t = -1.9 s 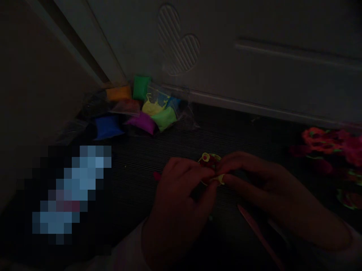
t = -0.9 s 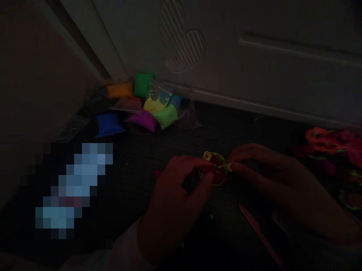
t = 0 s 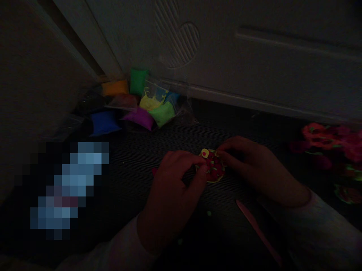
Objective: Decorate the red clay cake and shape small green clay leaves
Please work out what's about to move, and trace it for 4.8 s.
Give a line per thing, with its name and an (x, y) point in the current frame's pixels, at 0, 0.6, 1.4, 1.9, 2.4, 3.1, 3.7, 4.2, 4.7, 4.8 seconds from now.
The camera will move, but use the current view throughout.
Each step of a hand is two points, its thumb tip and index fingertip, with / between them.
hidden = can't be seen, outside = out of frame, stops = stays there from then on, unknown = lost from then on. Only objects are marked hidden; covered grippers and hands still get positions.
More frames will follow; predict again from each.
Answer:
small yellow clay ring: (223, 162) (226, 164) hidden hidden hidden (224, 165) (227, 159) (219, 158) stops
yellow clay disc with red center: (205, 153) (205, 153) (204, 153) (215, 155) stops
left hand: (203, 168)/(206, 164) (199, 161)/(201, 155) (207, 151)/(205, 154) (217, 153)/(214, 154) (217, 156)/(212, 154) (214, 155)/(210, 154) (215, 154)/(212, 156) (215, 155)/(212, 155) (209, 152)/(210, 147) (207, 152)/(210, 146)
right hand: (219, 154)/(215, 154) (223, 150)/(218, 146) (217, 163)/(209, 153) (220, 163)/(208, 153) (221, 162)/(208, 153) (228, 164)/(221, 160) (228, 160)/(224, 161) (221, 158)/(216, 158) (224, 157)/(219, 154) (225, 156)/(221, 155)

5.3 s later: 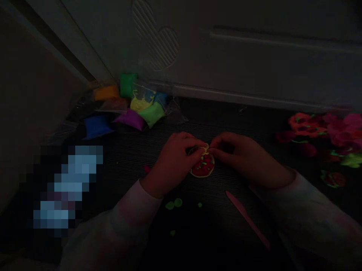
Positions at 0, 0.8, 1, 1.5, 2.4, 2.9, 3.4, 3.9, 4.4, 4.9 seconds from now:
small green clay ball: (200, 205) (200, 205) (200, 205) (200, 205) (200, 205) (200, 205) (200, 205) (200, 205) (200, 205) (207, 229)
left hand: (204, 150)/(207, 147) (189, 145)/(192, 142) (189, 146)/(192, 144) (192, 186)/(202, 138) (187, 165)/(201, 137) (189, 165)/(201, 139) (190, 154)/(196, 128) (149, 203)/(159, 170) (167, 232)/(173, 220) (163, 224)/(169, 217)
right hand: (210, 151)/(209, 152) (213, 145)/(207, 144) (212, 145)/(206, 144) (218, 157)/(206, 153) (223, 155)/(216, 159) (222, 155)/(216, 160) (260, 140)/(248, 138) unknown

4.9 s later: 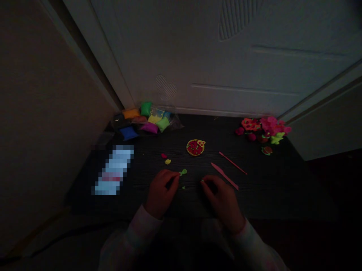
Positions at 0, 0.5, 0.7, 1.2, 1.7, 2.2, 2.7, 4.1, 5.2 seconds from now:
small green clay ball: (203, 181) (207, 204) (207, 207) (196, 215) (185, 224) (184, 221) hidden hidden (210, 182)
left hand: (178, 177)/(181, 176) (193, 197)/(197, 196) (198, 202)/(203, 202) (206, 216)/(203, 215) (167, 172)/(195, 168) (162, 172)/(191, 167) (132, 170)/(151, 168) (135, 169)/(152, 170) (151, 172)/(154, 171)
right hand: (202, 183)/(200, 181) (204, 205)/(208, 207) (207, 212)/(199, 204) (204, 221)/(197, 211) (189, 240)/(181, 224) (188, 232)/(181, 221) (203, 195)/(199, 184) (197, 158)/(195, 155) (212, 185)/(212, 179)

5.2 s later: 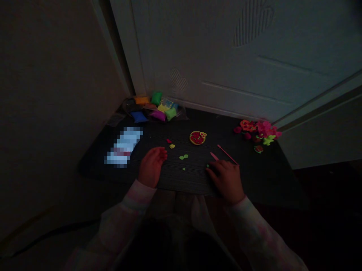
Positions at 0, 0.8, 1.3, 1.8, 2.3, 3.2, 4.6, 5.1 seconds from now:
small green clay ball: (208, 166) (201, 166) (201, 166) (201, 166) (203, 166) (204, 169) (206, 175) (203, 176)
left hand: (159, 149)/(162, 149) (161, 151)/(162, 149) (161, 151)/(162, 149) (163, 152)/(164, 151) (165, 152)/(166, 151) (166, 153)/(166, 151) (202, 176)/(208, 175) (199, 174)/(200, 174)
right hand: (209, 169)/(209, 165) (204, 148)/(202, 148) (195, 146)/(193, 147) (208, 145)/(204, 142) (206, 179)/(203, 167) (206, 181)/(203, 171) (207, 183)/(205, 175) (207, 181)/(204, 178)

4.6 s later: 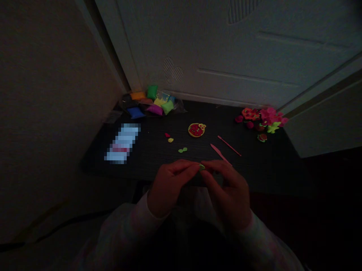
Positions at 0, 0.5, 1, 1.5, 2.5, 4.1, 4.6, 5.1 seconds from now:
left hand: (198, 167)/(204, 166) (195, 165)/(196, 166) (189, 166)/(194, 172) (188, 170)/(190, 172) (173, 158)/(176, 160) (184, 149)/(189, 154) (178, 142)/(182, 150) (162, 134)/(168, 136)
right hand: (204, 174)/(201, 166) (203, 172)/(200, 169) (202, 172)/(200, 173) (205, 168)/(202, 164) (205, 166)/(202, 161) (191, 164)/(187, 156) unknown

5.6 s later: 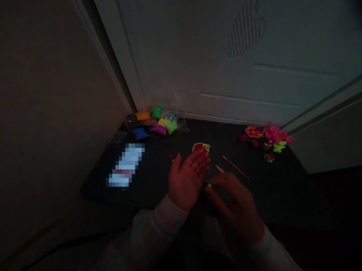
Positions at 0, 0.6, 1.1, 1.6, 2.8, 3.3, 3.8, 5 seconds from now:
small green clay ball: (209, 185) (204, 191) (205, 201) hidden hidden hidden (205, 203) hidden
left hand: (180, 154)/(200, 152) (186, 158)/(212, 152) (186, 159)/(207, 151) unknown
right hand: (210, 191)/(206, 186) (251, 192)/(237, 170) (258, 182)/(221, 149) (272, 193)/(240, 152) (280, 185)/(258, 146) (271, 233)/(250, 165) (261, 222)/(233, 172) (210, 187)/(207, 182)

